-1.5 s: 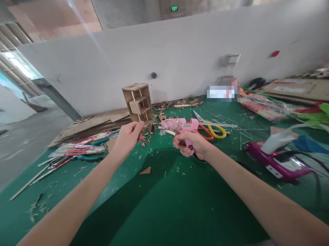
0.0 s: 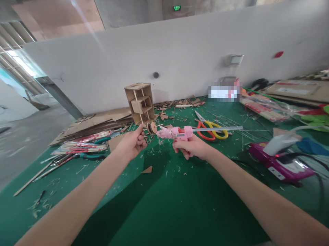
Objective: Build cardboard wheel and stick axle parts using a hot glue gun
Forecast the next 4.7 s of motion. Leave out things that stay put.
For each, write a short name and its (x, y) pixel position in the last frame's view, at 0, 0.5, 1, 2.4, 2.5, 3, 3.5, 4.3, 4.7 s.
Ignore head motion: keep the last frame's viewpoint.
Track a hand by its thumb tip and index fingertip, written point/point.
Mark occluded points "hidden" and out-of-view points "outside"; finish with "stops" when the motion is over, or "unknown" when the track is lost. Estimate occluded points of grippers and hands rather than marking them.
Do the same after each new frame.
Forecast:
pink hot glue gun: (178, 134) (180, 132) (183, 130) (183, 128) (183, 128) (182, 129) (181, 130) (183, 129) (185, 128)
thin wooden axle stick: hidden (146, 128) (147, 128) (153, 127) (153, 126) (152, 128) (151, 131) stops
left hand: (146, 124)/(142, 133) (146, 126)/(142, 134) (145, 127)/(141, 134) (150, 125)/(148, 137) (150, 125)/(149, 136) (148, 122)/(147, 133) (147, 120)/(144, 133) (147, 121)/(142, 133) (149, 123)/(142, 135)
right hand: (173, 146)/(178, 151) (176, 143)/(180, 149) (178, 141)/(181, 146) (176, 139)/(178, 145) (176, 139)/(178, 146) (175, 141)/(178, 147) (175, 142)/(178, 147) (177, 140)/(180, 145) (178, 139)/(181, 145)

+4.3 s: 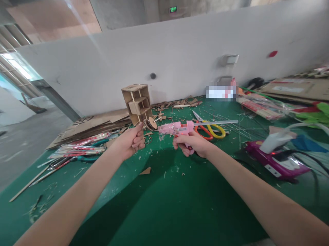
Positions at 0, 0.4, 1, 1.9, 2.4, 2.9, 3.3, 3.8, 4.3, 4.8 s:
pink hot glue gun: (179, 130) (181, 129) (183, 126) (181, 132) (188, 117) (177, 117) (176, 116) stops
round cardboard wheel: (151, 124) (152, 124) (154, 136) (152, 146) (146, 131) (143, 129) (145, 136) (151, 143) stops
thin wooden axle stick: (148, 133) (148, 133) (161, 136) (157, 150) hidden hidden hidden hidden hidden hidden
left hand: (144, 122)/(139, 135) (146, 124)/(139, 136) (149, 129)/(138, 142) (150, 131)/(136, 147) (142, 126)/(136, 137) (140, 125)/(136, 133) (144, 131)/(142, 135) (151, 135)/(151, 140) (151, 137)/(149, 142) (150, 138)/(149, 142)
right hand: (174, 141)/(178, 146) (175, 139)/(178, 145) (178, 139)/(181, 146) (177, 145)/(182, 151) (182, 126)/(184, 125) (178, 123)/(179, 122) (176, 128)/(180, 125) (155, 137)/(153, 140) (163, 130)/(156, 126) (165, 131)/(158, 128)

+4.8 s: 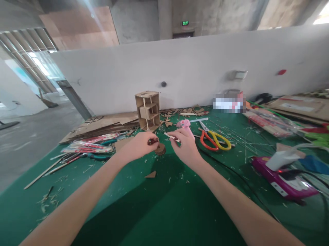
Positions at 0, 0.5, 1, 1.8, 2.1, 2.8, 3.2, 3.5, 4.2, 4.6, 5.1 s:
left hand: (159, 143)/(157, 147) (158, 143)/(154, 148) (157, 145)/(153, 149) (155, 146)/(152, 154) (155, 147)/(151, 154) (156, 148)/(151, 155) (157, 149)/(153, 156) (157, 149)/(153, 156) (156, 150)/(153, 157) (157, 149)/(155, 155) (160, 143)/(158, 148)
right hand: (173, 138)/(167, 134) (170, 139)/(170, 144) (167, 154)/(161, 146) (164, 157)/(159, 153) (164, 157)/(159, 154) (164, 157)/(159, 155) (164, 158)/(160, 155) (165, 158)/(161, 156) (165, 159)/(162, 156) (166, 159)/(161, 155) (165, 159)/(159, 153)

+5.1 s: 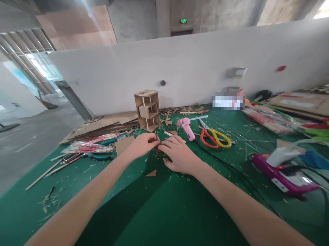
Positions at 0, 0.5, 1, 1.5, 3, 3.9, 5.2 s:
round cardboard wheel: (159, 150) (160, 151) (160, 151) (159, 149) (163, 145) (158, 153) (157, 154)
thin wooden axle stick: hidden hidden hidden (157, 136) (165, 134) (157, 148) (157, 147)
left hand: (160, 141)/(158, 146) (160, 142)/(159, 146) (147, 137)/(153, 126) (149, 138)/(156, 125) (149, 138)/(154, 125) (160, 137)/(159, 142) (162, 136)/(158, 141)
right hand: (165, 158)/(160, 152) (165, 157)/(160, 153) (167, 152)/(161, 151) (165, 151)/(162, 151) (168, 148)/(164, 147) (161, 157)/(156, 152) (162, 158)/(156, 154)

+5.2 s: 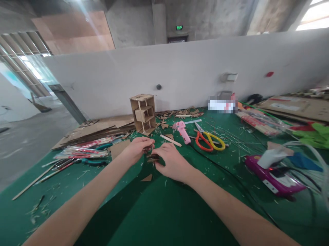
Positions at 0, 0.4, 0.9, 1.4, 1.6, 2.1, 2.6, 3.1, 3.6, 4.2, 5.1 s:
round cardboard wheel: (153, 158) (152, 159) (151, 160) (148, 164) (152, 153) (158, 143) stops
thin wooden axle stick: (152, 151) (151, 151) (151, 150) (128, 136) (132, 152) hidden hidden hidden hidden hidden hidden
left hand: (157, 140)/(154, 145) (155, 140)/(152, 145) (155, 140)/(152, 145) (131, 125)/(130, 128) (145, 143)/(143, 144) (153, 152)/(160, 138) (157, 146)/(160, 142) (155, 148)/(159, 144) (154, 147)/(158, 142) (155, 147)/(158, 145) (154, 147)/(159, 145)
right hand: (157, 162)/(152, 158) (157, 163)/(150, 159) (156, 164)/(150, 159) (147, 172)/(145, 164) (154, 158)/(153, 150) (163, 148)/(160, 143) (164, 147)/(160, 141) (163, 149)/(159, 144) (162, 148)/(158, 141) (163, 148)/(158, 144) (164, 148)/(158, 144)

